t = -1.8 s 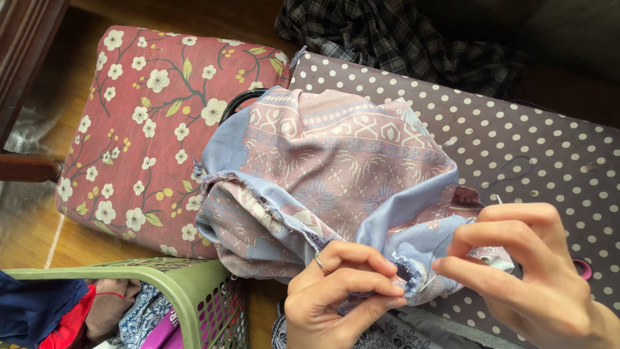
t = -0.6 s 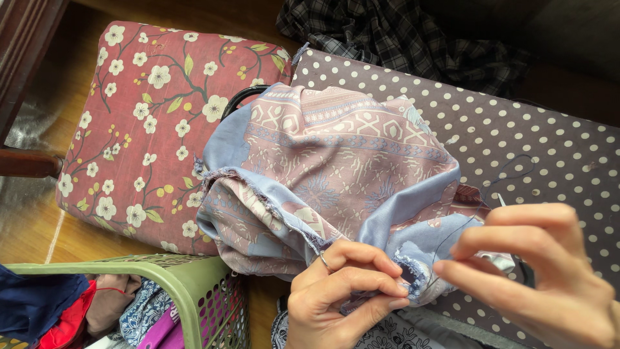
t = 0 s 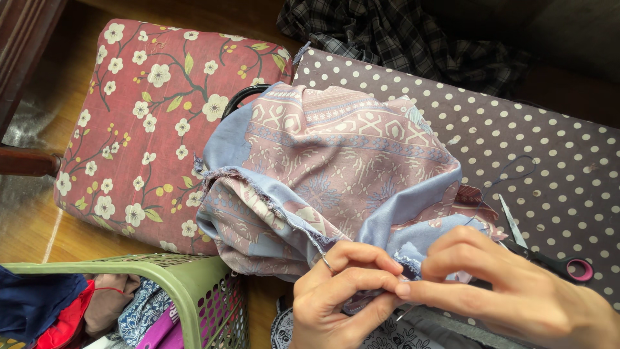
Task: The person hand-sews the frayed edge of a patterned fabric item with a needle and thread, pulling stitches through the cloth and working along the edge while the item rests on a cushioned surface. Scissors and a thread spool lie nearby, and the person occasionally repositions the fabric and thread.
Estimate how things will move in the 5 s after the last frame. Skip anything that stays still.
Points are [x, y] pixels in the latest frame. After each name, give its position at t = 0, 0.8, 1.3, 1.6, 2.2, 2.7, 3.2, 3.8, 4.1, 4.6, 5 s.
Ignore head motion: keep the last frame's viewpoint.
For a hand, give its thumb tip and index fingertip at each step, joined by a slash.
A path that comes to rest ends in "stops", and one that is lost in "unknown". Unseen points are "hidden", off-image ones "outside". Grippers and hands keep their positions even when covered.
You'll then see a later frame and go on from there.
pink and blue patterned fabric: [334, 184] [336, 194] [336, 202] [334, 203] [336, 211] [340, 202] [336, 184] [342, 189] [338, 185] [336, 177] [333, 176]
sewing needle with dark thread: [402, 314] [547, 163] [497, 172] [437, 242] [531, 175] [495, 188] [472, 251] [460, 278] [441, 274] [395, 261] [396, 258]
left hand: [401, 293]/[400, 281] [372, 274]/[362, 270] [383, 282]/[374, 275] [376, 284]/[368, 281] [367, 295]/[357, 290] [374, 293]/[366, 284] [362, 269]/[357, 265] [367, 257]/[356, 250] [376, 272]/[370, 262] [381, 300]/[393, 279] [381, 296]/[393, 275]
right hand: [449, 326]/[410, 283] [565, 170]/[569, 162] [508, 204]/[505, 175] [461, 261]/[441, 233] [543, 174]/[544, 171] [504, 210]/[513, 183] [489, 275]/[480, 272] outside/[470, 334] [468, 294]/[446, 265] [407, 277]/[406, 244] [403, 271]/[399, 247]

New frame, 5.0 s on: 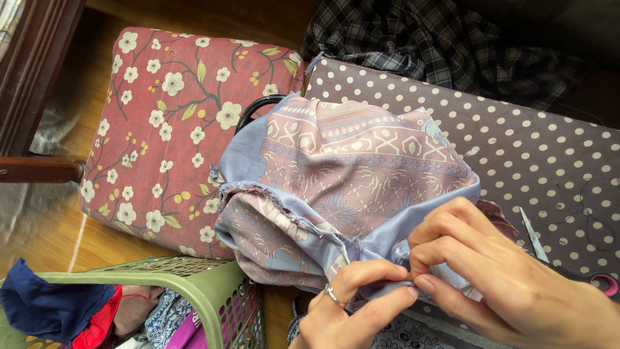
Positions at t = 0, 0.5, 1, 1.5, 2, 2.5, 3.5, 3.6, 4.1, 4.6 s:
pink and blue patterned fabric: [344, 192] [344, 195] [351, 201] [349, 204] [344, 201] [341, 199] stops
sewing needle with dark thread: [410, 278] [419, 265] [556, 141] [557, 172] [443, 299] [425, 285] [404, 263] [401, 260] stops
left hand: [394, 314]/[407, 295] [409, 297]/[405, 284] [394, 277]/[387, 267] [402, 286]/[392, 274] [409, 295]/[397, 282] [411, 296]/[394, 287] [404, 284]/[358, 289] [402, 281]/[360, 278] [393, 269]/[365, 261] [389, 266]/[361, 267]
right hand: [417, 291]/[414, 268] [430, 276]/[425, 251] [560, 161]/[561, 147] [581, 183]/[573, 175] [454, 301]/[458, 293] [443, 299]/[442, 280] [424, 278]/[416, 251] [423, 275]/[410, 246] [409, 270]/[406, 244] [400, 281]/[412, 255]

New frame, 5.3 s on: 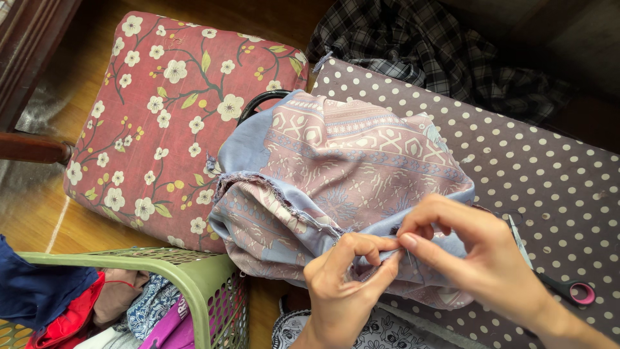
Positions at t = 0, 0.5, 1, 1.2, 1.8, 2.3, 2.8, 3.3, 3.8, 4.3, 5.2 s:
sewing needle with dark thread: [408, 254] [454, 116] [494, 140] [490, 140] [416, 286] [429, 106] hidden hidden hidden hidden hidden
left hand: [396, 253]/[377, 254] [400, 273]/[377, 260] [396, 301]/[387, 276] [394, 300]/[385, 276] [402, 310]/[394, 283] [408, 318]/[402, 288] [407, 323]/[395, 296] [408, 323]/[392, 298] [412, 322]/[394, 295] [415, 322]/[397, 293] [412, 305]/[409, 292]
right hand: [409, 246]/[410, 239] [479, 103]/[457, 111] [532, 138]/[514, 131] [515, 142]/[500, 137] [433, 302]/[412, 280] [431, 104]/[442, 101] [439, 310]/[415, 287] [393, 167]/[400, 161] [422, 239]/[409, 217] [440, 288]/[435, 283] [443, 273]/[439, 269]

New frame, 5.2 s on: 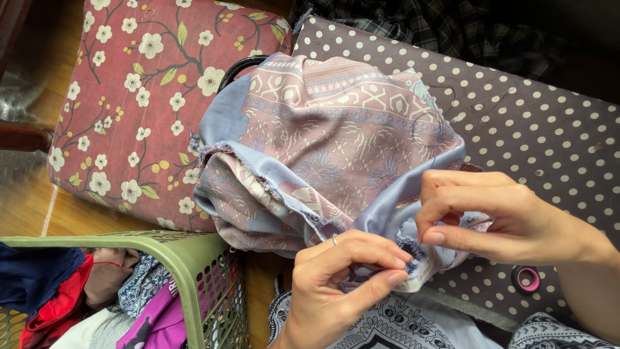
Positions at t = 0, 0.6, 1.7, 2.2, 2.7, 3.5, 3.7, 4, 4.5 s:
left hand: [400, 276]/[396, 263] [400, 269]/[394, 258] [391, 269]/[360, 227] [384, 265]/[347, 227] [386, 268]/[355, 226] [382, 265]/[377, 250] [387, 266]/[383, 253] [386, 268]/[386, 255] [345, 301]/[349, 287]
right hand: [432, 242]/[428, 238] [422, 234]/[421, 227] [410, 280]/[411, 250] [410, 278]/[411, 252] [413, 273]/[413, 251] [416, 275]/[417, 254] [414, 276]/[415, 254] [404, 264]/[376, 236] [398, 337]/[370, 303]

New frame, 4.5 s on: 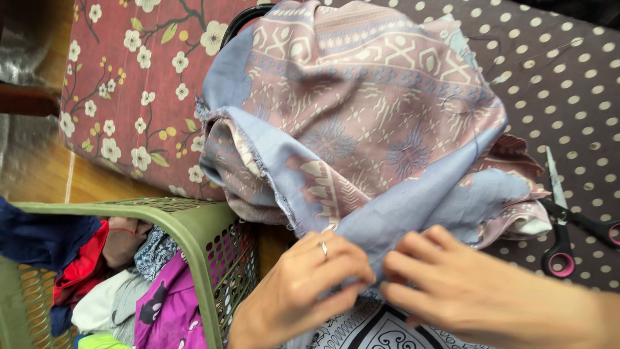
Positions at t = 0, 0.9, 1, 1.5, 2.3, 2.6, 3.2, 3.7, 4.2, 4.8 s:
pink and blue patterned fabric: [356, 141] [342, 146] [343, 141] [345, 142] [347, 138] [347, 138] [354, 154] [352, 144] [355, 143] [348, 139]
left hand: [358, 288]/[362, 274] [416, 278]/[414, 262] [412, 274]/[419, 261] [413, 269]/[404, 241] [417, 269]/[408, 236] [419, 270]/[408, 234] [405, 289]/[423, 263] [400, 264]/[401, 223] [405, 268]/[399, 225] [404, 263]/[392, 230]
right hand: [415, 326]/[386, 289] [487, 257]/[467, 225] [464, 252]/[432, 204] [457, 256]/[447, 248] [453, 219]/[453, 212] [470, 229]/[457, 211] [545, 24]/[530, 34] [571, 71]/[571, 53] [566, 54]/[550, 49] [438, 241]/[417, 218]

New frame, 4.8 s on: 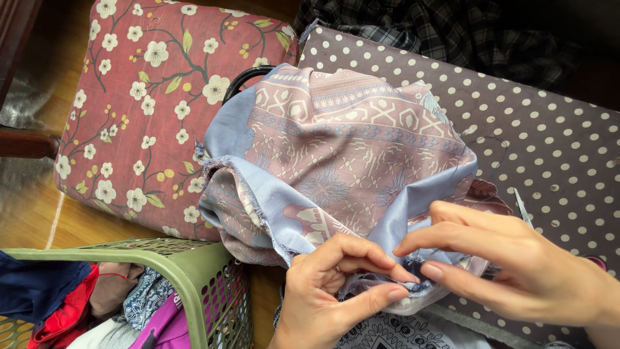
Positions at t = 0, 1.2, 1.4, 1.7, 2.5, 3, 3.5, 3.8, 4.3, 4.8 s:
sewing needle with dark thread: hidden [410, 265] [413, 267] [409, 269] [454, 237] [450, 315] [438, 306] [436, 296] [416, 276] [417, 282]
left hand: [397, 295]/[386, 262] [405, 302]/[391, 261] [404, 304]/[391, 263] [405, 306]/[390, 263] [403, 301]/[394, 276] [399, 288]/[394, 277] [398, 287]/[394, 275] [397, 286]/[395, 272] [397, 290]/[395, 281] [402, 293]/[393, 282]
right hand: [427, 273]/[408, 251] [454, 279]/[432, 249] [446, 284]/[424, 257] [436, 283]/[416, 261] [464, 242]/[442, 238] [437, 299]/[422, 261] [432, 293]/[420, 261] [432, 292]/[418, 261] [432, 293]/[424, 251] [433, 295]/[422, 269]

